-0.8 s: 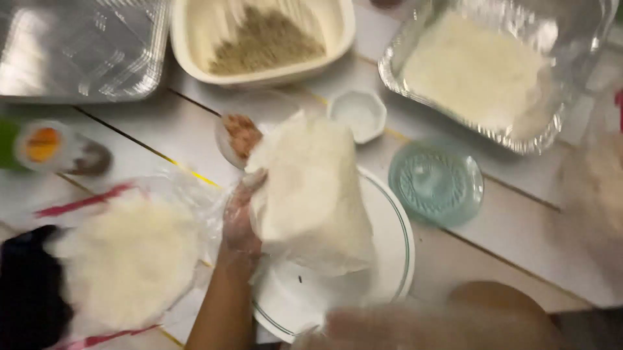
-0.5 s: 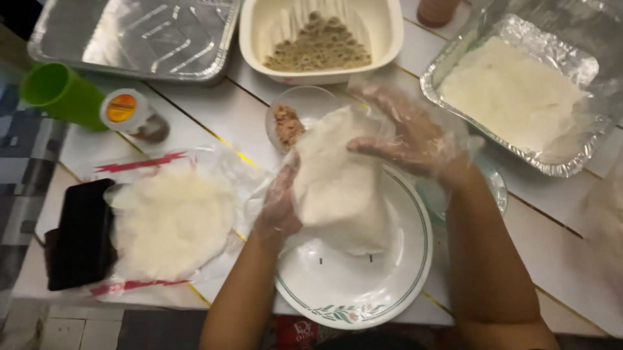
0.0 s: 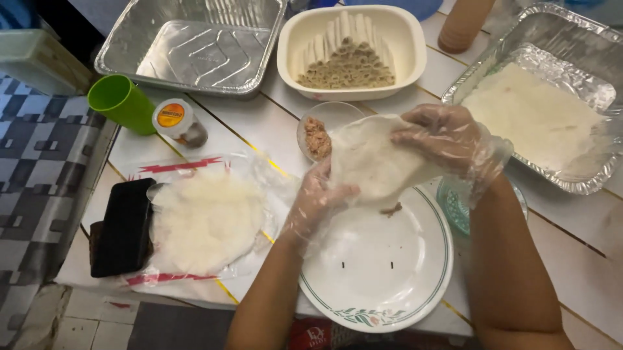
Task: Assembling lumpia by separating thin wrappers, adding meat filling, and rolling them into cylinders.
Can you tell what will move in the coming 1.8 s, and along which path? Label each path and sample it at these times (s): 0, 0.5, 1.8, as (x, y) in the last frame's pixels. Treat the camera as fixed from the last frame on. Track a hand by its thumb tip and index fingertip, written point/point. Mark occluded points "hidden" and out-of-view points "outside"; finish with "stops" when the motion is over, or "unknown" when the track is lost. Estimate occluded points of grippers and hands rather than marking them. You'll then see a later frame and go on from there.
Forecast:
thin white lumpia wrapper: (380, 160) (395, 167) (367, 229)
left hand: (363, 187)/(359, 151) (350, 177)/(358, 171) (350, 239)/(352, 240)
right hand: (388, 138)/(395, 124) (413, 140)/(415, 121) (381, 236)/(385, 237)

